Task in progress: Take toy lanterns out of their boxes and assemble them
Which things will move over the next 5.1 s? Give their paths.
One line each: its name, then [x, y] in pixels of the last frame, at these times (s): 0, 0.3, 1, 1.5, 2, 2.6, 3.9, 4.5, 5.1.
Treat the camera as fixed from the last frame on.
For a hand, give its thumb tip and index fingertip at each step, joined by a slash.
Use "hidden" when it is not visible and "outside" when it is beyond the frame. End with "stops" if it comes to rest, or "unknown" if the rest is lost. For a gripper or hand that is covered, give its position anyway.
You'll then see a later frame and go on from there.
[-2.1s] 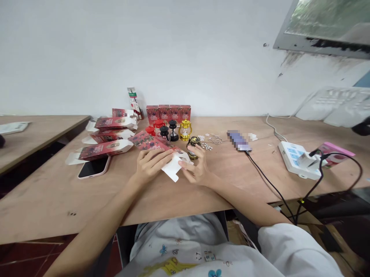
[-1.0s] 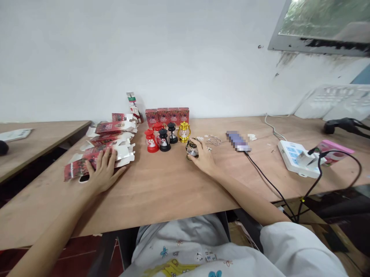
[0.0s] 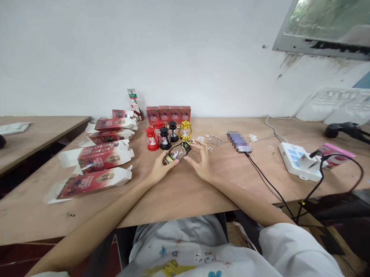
bronze toy lantern: [177, 154] [173, 151] [173, 157] [177, 160] [177, 159] [163, 155] [174, 163] [174, 160] [174, 159]
thin wire lantern handle: [190, 148] [187, 153] [192, 154] [194, 157] [195, 155] [219, 142] hidden hidden hidden
left hand: [179, 160]/[176, 153] [175, 156]/[168, 153] [166, 154]/[165, 157] [168, 156]/[169, 159] [168, 155]/[168, 159] [168, 152]/[160, 146] [175, 165]/[176, 158] [175, 162]/[176, 155] [176, 161]/[174, 154]
right hand: [186, 157]/[190, 146] [188, 156]/[188, 157] [190, 150]/[192, 152] [188, 154]/[190, 154] [191, 150]/[193, 152] [220, 137]/[220, 139] [179, 165]/[177, 163] [181, 165]/[177, 167] [182, 162]/[180, 165]

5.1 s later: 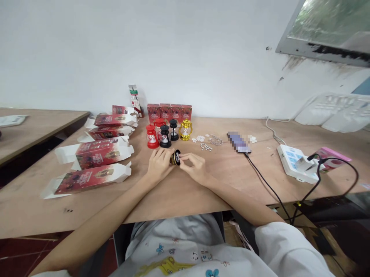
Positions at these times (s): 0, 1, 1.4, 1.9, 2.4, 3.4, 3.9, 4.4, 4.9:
right hand: [182, 161]/[180, 164] [200, 138]/[199, 138] [209, 136]/[207, 135] [212, 138]/[211, 139] [211, 137]/[212, 139] [209, 138]/[209, 138] [207, 138]/[208, 136] [195, 137]/[197, 139] [180, 155]/[178, 155]

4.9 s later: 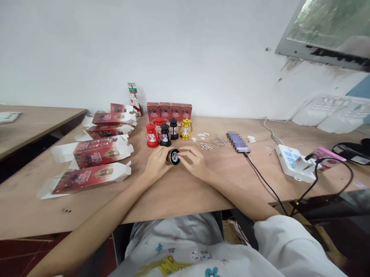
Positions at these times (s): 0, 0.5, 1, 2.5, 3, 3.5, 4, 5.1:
bronze toy lantern: [173, 157] [175, 158] [175, 158] [177, 157] [177, 158] [177, 158] [177, 158] [184, 153]
left hand: [174, 158]/[174, 150] [176, 160]/[176, 153] [176, 160]/[176, 153] [177, 160]/[176, 152] [177, 161]/[176, 154] [178, 161]/[176, 154] [177, 160]/[175, 153] [180, 154]/[182, 149]
right hand: [181, 154]/[179, 154] [180, 159]/[176, 161] [180, 159]/[177, 161] [179, 158]/[177, 160] [180, 160]/[179, 160] [179, 159]/[178, 159] [179, 159]/[178, 159] [188, 152]/[187, 152]

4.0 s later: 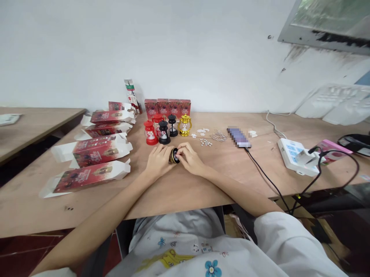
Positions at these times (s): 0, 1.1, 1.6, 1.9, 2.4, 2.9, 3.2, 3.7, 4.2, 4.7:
bronze toy lantern: [173, 155] [181, 150] [188, 120] [182, 130] [178, 131] stops
red lantern box: [185, 108] [185, 108] [185, 108] [185, 108] [185, 108] [184, 108] [191, 111] [217, 110] [178, 145] [177, 143]
left hand: [175, 157]/[174, 150] [179, 151]/[181, 146] [196, 133]/[197, 138] [196, 142]/[199, 141] [191, 160]/[197, 155] [189, 163]/[195, 157] [190, 163]/[195, 157] [189, 158]/[189, 151] [167, 144]/[165, 142] [167, 143]/[166, 140]
right hand: [177, 156]/[177, 156] [187, 149]/[186, 149] [201, 140]/[199, 139] [217, 134]/[213, 133] [214, 129]/[210, 127] [188, 108]/[186, 99] [191, 111]/[199, 105] [228, 115]/[229, 110] [209, 139]/[202, 131] [196, 145]/[196, 149]

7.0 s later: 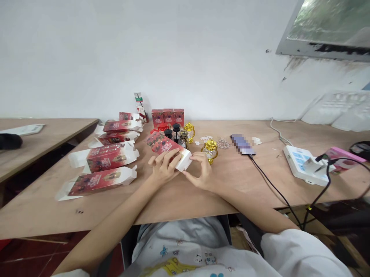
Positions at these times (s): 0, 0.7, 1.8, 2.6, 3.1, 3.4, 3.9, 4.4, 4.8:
red lantern box: [97, 182] [97, 182] [97, 182] [97, 182] [101, 174] [104, 169] [94, 172] [90, 167] [83, 162]
red lantern box: [168, 149] [174, 156] [164, 157] [86, 163] [91, 159] [95, 156] [95, 151] [94, 148] [99, 139]
gold toy lantern: [210, 151] [210, 151] [210, 151] [210, 151] [210, 151] [209, 149] [206, 150] [199, 155] [199, 154]
red lantern box: [106, 157] [106, 157] [106, 157] [106, 157] [106, 157] [115, 151] [118, 152] [120, 149] [120, 142]
left hand: [184, 165]/[182, 155] [176, 159]/[180, 149] [172, 162]/[183, 157] [106, 167]/[100, 145] unknown
right hand: [185, 171]/[190, 159] [202, 162]/[201, 154] [195, 179]/[186, 171] [194, 175]/[186, 173] [193, 170]/[188, 164] [204, 150]/[208, 138] [202, 155]/[206, 136] [195, 159]/[200, 140] [194, 159]/[199, 140]

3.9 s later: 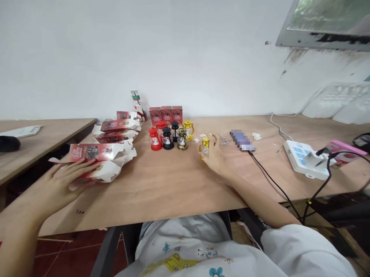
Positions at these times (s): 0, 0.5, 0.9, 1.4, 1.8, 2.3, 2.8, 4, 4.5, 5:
red lantern box: [92, 172] [88, 167] [81, 163] [78, 161] stops
red lantern box: [92, 152] [90, 148] [96, 139] [101, 137] stops
gold toy lantern: [205, 147] [198, 152] [198, 152] [194, 157] [189, 163] [176, 149] [174, 153] [166, 157] [173, 164] [176, 164]
red lantern box: [116, 152] [118, 149] [118, 141] stops
thin wire lantern handle: hidden hidden hidden hidden [195, 164] [194, 150] [194, 155] [223, 142] hidden hidden
left hand: [89, 177]/[98, 164] [94, 171]/[95, 156] [91, 169]/[89, 152] [118, 170]/[109, 147] [191, 176]/[188, 158] [179, 156]/[174, 150] [169, 150]/[167, 152] [176, 158]/[170, 150] [179, 164]/[178, 158] [181, 164]/[179, 158]
right hand: [201, 152]/[205, 134] [194, 157]/[198, 137] [194, 157]/[198, 137] [188, 161]/[194, 142] [185, 170]/[193, 151] [197, 154]/[196, 154] [202, 148]/[201, 150] [227, 137]/[227, 138] [183, 166]/[182, 164] [184, 166]/[182, 167]

